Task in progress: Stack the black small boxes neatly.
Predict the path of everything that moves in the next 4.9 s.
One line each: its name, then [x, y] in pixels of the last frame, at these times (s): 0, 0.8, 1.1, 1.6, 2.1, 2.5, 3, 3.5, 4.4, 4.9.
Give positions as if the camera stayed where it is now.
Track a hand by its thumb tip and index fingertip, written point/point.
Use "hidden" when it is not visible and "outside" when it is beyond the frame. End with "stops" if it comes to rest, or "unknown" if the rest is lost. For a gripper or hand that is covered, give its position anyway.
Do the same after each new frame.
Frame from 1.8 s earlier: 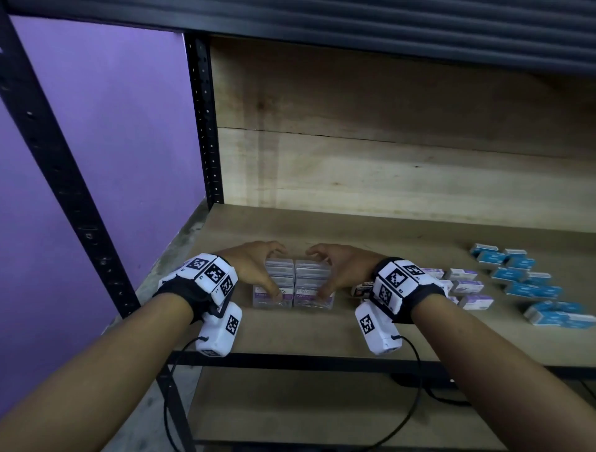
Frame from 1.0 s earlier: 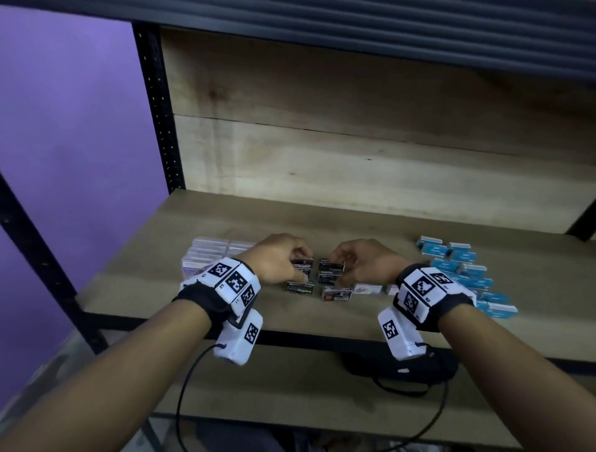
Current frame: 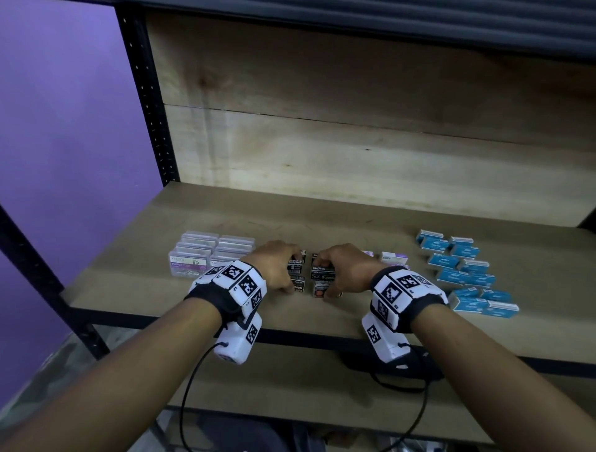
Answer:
left hand: [294, 291]/[300, 257] [292, 289]/[298, 266] [290, 291]/[294, 264] [288, 290]/[292, 266] [285, 290]/[292, 266] [289, 291]/[292, 267] [293, 291]/[293, 267] [292, 291]/[292, 268] [291, 246]/[302, 240] [287, 254]/[301, 251]
right hand: [323, 297]/[315, 268] [320, 293]/[312, 273] [330, 293]/[317, 271] [326, 290]/[318, 271] [327, 285]/[319, 271] [326, 287]/[320, 271] [325, 288]/[317, 270] [323, 288]/[317, 272] [327, 250]/[326, 254] [326, 262]/[319, 259]

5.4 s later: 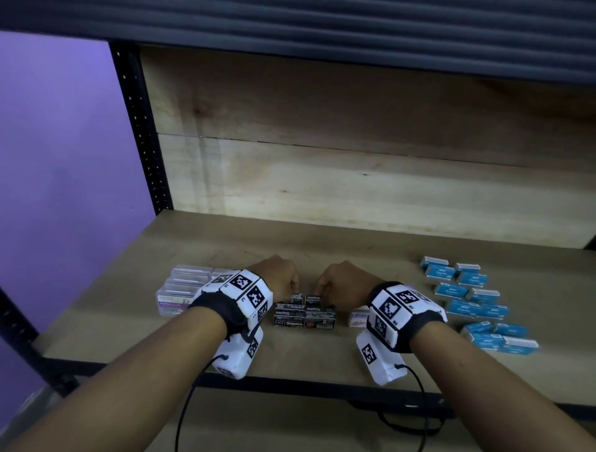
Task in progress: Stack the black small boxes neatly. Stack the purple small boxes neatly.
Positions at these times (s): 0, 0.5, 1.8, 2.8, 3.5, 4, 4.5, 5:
left hand: [286, 293]/[298, 289] [305, 314]/[301, 301] [281, 330]/[294, 303] [275, 329]/[287, 298] [323, 300]/[328, 285] [376, 315]/[376, 283] [370, 332]/[373, 298] [367, 332]/[374, 311]
right hand: [323, 299]/[314, 297] [321, 334]/[313, 307] [323, 330]/[311, 306] [323, 329]/[319, 303] [364, 309]/[355, 290] [419, 321]/[406, 290] [410, 326]/[396, 299] [407, 325]/[399, 307]

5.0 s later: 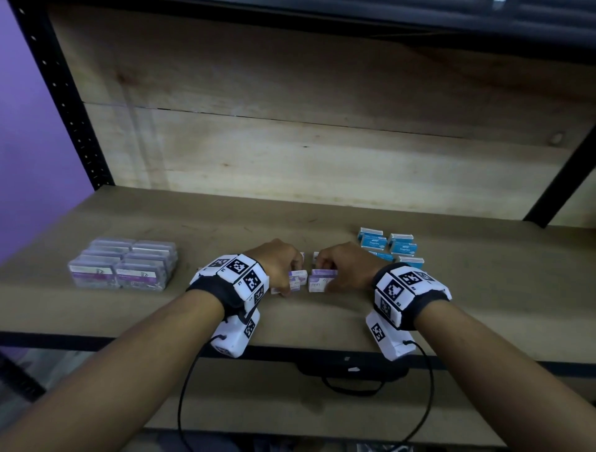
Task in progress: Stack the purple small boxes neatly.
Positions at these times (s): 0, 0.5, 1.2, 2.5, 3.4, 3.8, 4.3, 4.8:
small purple and white box: [288, 285] [296, 290] stops
small purple and white box: [295, 257] [295, 257] [295, 257] [295, 257] [296, 265] [297, 272] stops
small purple and white box: [322, 258] [322, 258] [322, 258] [322, 258] [323, 265] [322, 272] stops
left hand: [285, 297]/[296, 277] [287, 300]/[296, 278] [289, 298]/[298, 278] [290, 248]/[297, 243] [291, 266]/[298, 261] [295, 269]/[302, 271] [297, 272]/[302, 270] [294, 295]/[301, 274]
right hand: [325, 290]/[321, 274] [328, 294]/[321, 278] [333, 294]/[320, 278] [335, 260]/[332, 252] [326, 265]/[320, 260] [325, 271]/[317, 269] [322, 276]/[315, 270] [329, 295]/[316, 276]

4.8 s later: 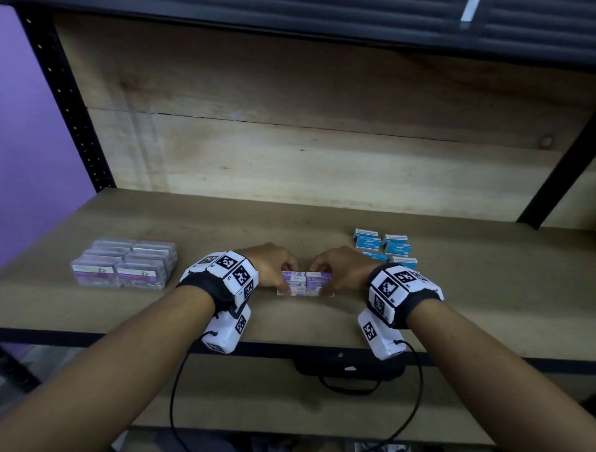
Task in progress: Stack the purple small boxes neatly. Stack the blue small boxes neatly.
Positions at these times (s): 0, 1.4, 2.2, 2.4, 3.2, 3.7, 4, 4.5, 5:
small blue box: hidden hidden hidden hidden [415, 305] [415, 305] [414, 305] [410, 302] [408, 296]
left hand: [290, 294]/[296, 274] [286, 296]/[291, 274] [286, 297]/[295, 276] [285, 297]/[295, 277] [345, 277]/[349, 258] [400, 299]/[395, 276] [393, 307]/[390, 281] [390, 305]/[389, 285] [389, 301]/[390, 281]
right hand: [323, 294]/[311, 275] [323, 294]/[318, 276] [318, 296]/[308, 274] [315, 296]/[308, 274] [364, 274]/[356, 260] [425, 301]/[416, 278] [423, 311]/[413, 280] [414, 311]/[403, 288] [412, 306]/[401, 287]

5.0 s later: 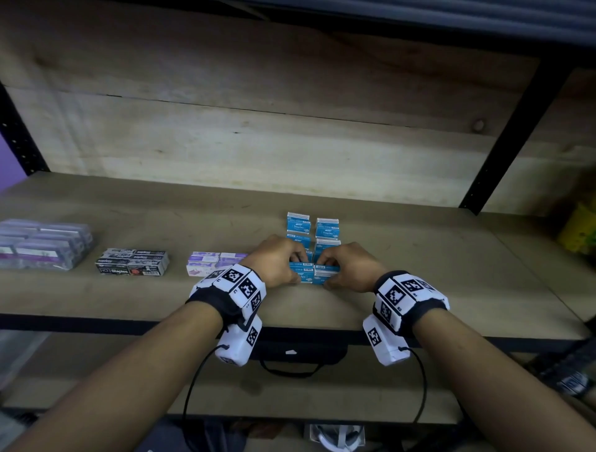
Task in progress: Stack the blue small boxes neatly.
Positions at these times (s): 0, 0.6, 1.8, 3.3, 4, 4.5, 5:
left hand: [301, 281]/[306, 262] [296, 288]/[304, 266] [295, 287]/[296, 271] [297, 252]/[305, 249] [297, 261]/[305, 260] [298, 261]/[306, 261] [293, 285]/[306, 263]
right hand: [324, 286]/[318, 268] [327, 288]/[318, 268] [325, 291]/[323, 274] [332, 258]/[325, 251] [328, 264]/[320, 263] [323, 290]/[318, 266] [330, 291]/[318, 267]

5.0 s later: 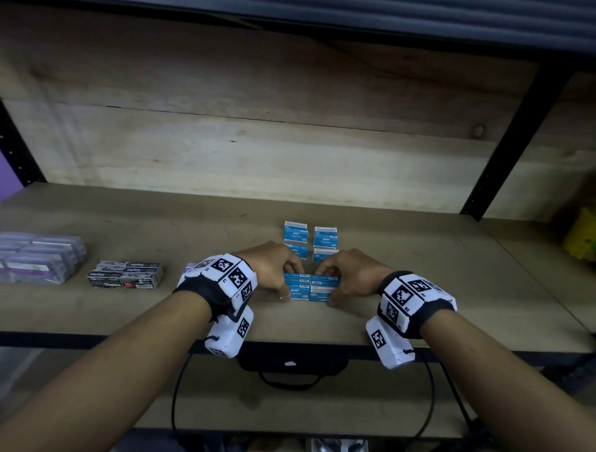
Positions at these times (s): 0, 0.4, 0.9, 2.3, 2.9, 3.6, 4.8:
small blue box: [297, 251] [297, 251] [297, 251] [296, 270] [297, 272] stops
small blue box: [325, 254] [325, 254] [325, 254] [323, 272] [323, 274] stops
left hand: [289, 297]/[302, 274] [290, 299]/[303, 275] [295, 248]/[299, 238] [291, 268]/[300, 265] [300, 274]/[304, 268] [289, 301]/[302, 275] [298, 232]/[300, 226]
right hand: [327, 303]/[315, 278] [323, 302]/[314, 278] [329, 252]/[326, 243] [328, 270]/[319, 269] [322, 298]/[315, 275] [323, 301]/[314, 275] [331, 238]/[328, 231]

